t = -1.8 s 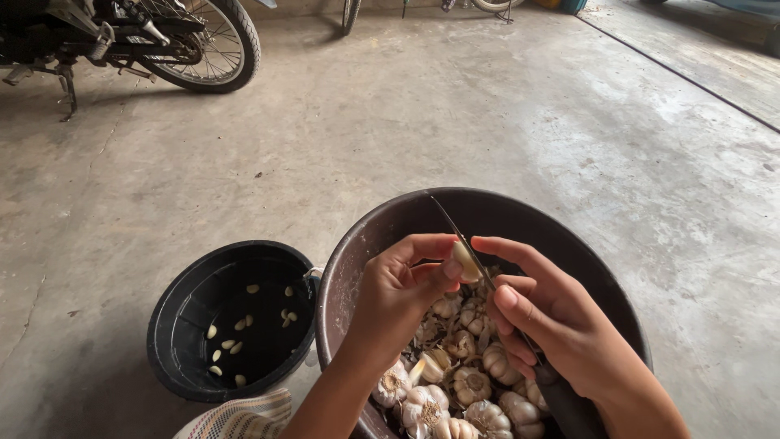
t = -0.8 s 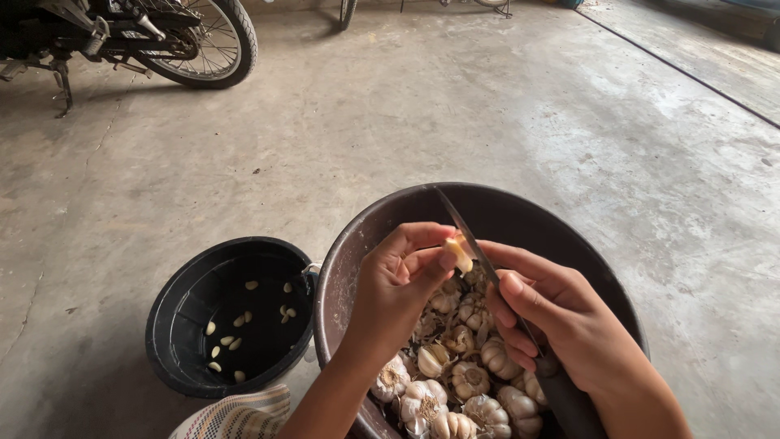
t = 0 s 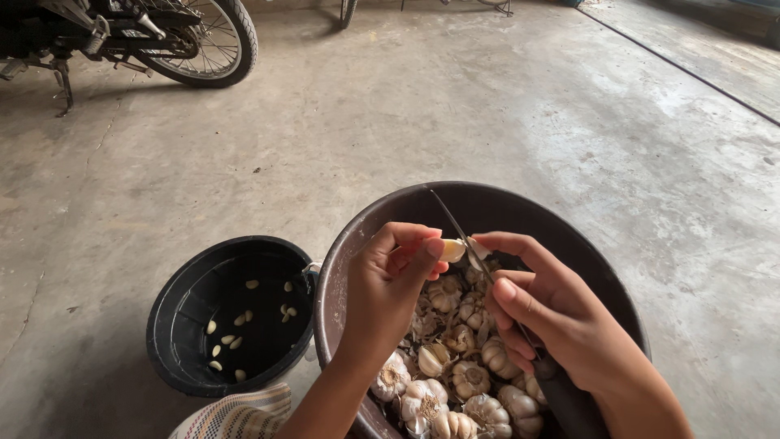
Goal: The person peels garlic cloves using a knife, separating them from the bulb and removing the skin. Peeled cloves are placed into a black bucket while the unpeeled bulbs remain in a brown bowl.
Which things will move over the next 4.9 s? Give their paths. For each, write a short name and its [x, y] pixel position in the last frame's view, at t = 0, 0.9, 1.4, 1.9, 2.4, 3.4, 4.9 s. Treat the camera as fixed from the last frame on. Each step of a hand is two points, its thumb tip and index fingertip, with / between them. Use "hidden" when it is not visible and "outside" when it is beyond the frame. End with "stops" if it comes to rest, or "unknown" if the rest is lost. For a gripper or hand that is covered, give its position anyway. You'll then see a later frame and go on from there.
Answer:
black-handled knife: [518, 321] [510, 318] [507, 321] [539, 314] [510, 321] [573, 300] [505, 322]
left hand: [438, 244]/[439, 240] [459, 264]/[447, 259] [458, 263]/[450, 254] [453, 257]/[450, 250] [459, 263]/[453, 242] [453, 258]/[443, 244] [465, 276]/[440, 255]
right hand: [502, 283]/[475, 247] [486, 282]/[469, 242] [484, 291]/[464, 239] [522, 263]/[501, 223] [491, 283]/[463, 248] [579, 233]/[512, 205] [494, 293]/[465, 256]

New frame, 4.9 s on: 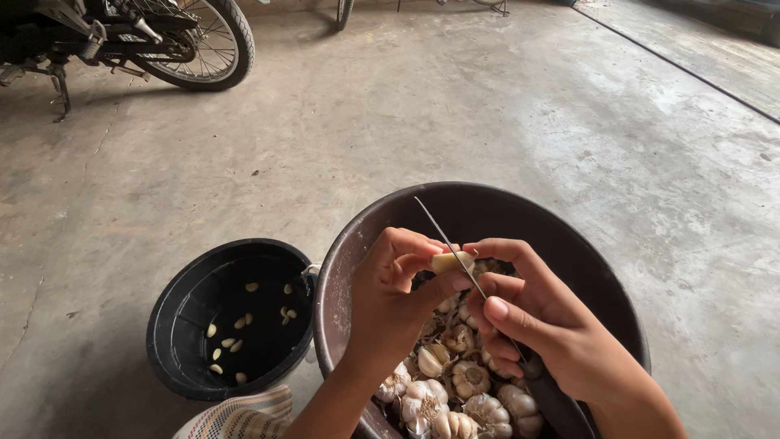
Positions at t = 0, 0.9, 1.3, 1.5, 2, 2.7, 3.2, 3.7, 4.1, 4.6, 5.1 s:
black-handled knife: [503, 323] [502, 323] [510, 318] [520, 314] [515, 322] [525, 316] [509, 323] [504, 322] [515, 320] [536, 303] [507, 327]
garlic clove: [452, 262] [449, 263] [449, 263] [447, 257] [447, 257] [447, 247] [452, 247] [450, 247] [453, 251] [431, 242] [450, 261]
left hand: [463, 277]/[438, 256] [466, 282]/[433, 268] [464, 278]/[435, 261] [453, 269]/[433, 253] [454, 270]/[442, 242] [449, 262]/[438, 223] [456, 264]/[450, 243] [457, 263]/[455, 252] [458, 262]/[449, 255] [431, 243]/[426, 245] [459, 278]/[448, 260]
right hand: [492, 294]/[463, 257] [491, 295]/[464, 254] [496, 293]/[468, 257] [517, 283]/[477, 260] [505, 287]/[469, 270] [516, 274]/[480, 252] [494, 292]/[467, 241] [485, 293]/[456, 251] [507, 281]/[467, 250] [531, 261]/[499, 230] [495, 308]/[458, 258]

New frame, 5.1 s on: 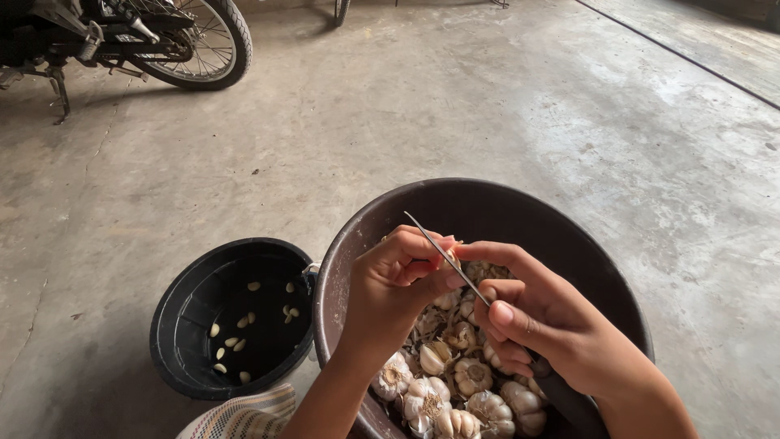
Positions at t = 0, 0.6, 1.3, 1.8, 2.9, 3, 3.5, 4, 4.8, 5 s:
black-handled knife: [506, 324] [514, 317] [542, 294] [512, 317] [508, 323] [509, 320] [513, 312] [527, 308] [524, 311] [510, 322]
garlic clove: [448, 259] [451, 250] [431, 234] [453, 252] [455, 257] [456, 256] [454, 251] [457, 250] [448, 247] [444, 248]
left hand: [458, 275]/[446, 258] [458, 268]/[444, 254] [431, 241]/[430, 218] [453, 264]/[454, 246] [457, 268]/[454, 256] [460, 270]/[453, 259] [467, 277]/[450, 259] [466, 275]/[449, 239] [455, 265]/[445, 226] [453, 267]/[438, 241]
right hand: [494, 305]/[456, 255] [504, 279]/[464, 246] [529, 240]/[505, 202] [495, 294]/[465, 245] [497, 304]/[464, 253] [502, 293]/[464, 254] [506, 286]/[468, 245] [524, 269]/[484, 234] [510, 275]/[488, 265] [496, 292]/[478, 266]

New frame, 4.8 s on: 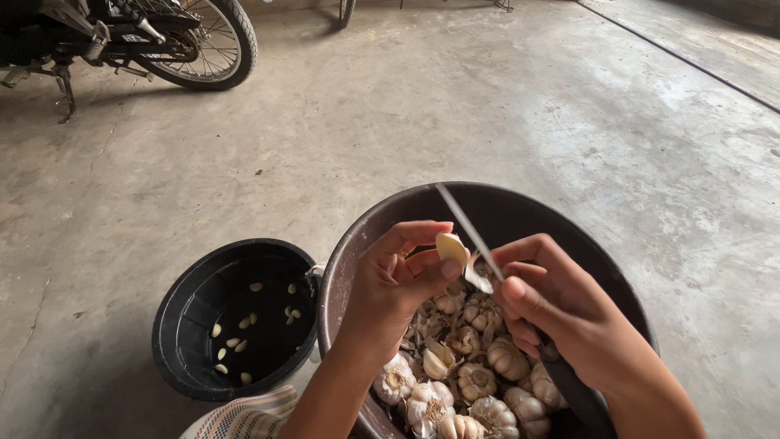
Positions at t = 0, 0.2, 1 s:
black-handled knife: [526, 315] [513, 326] [515, 326]
left hand: [458, 268]/[448, 229] [456, 270]/[440, 244] [459, 275]/[439, 257]
right hand: [513, 279]/[490, 268] [499, 296]/[480, 269] [499, 296]/[463, 262]

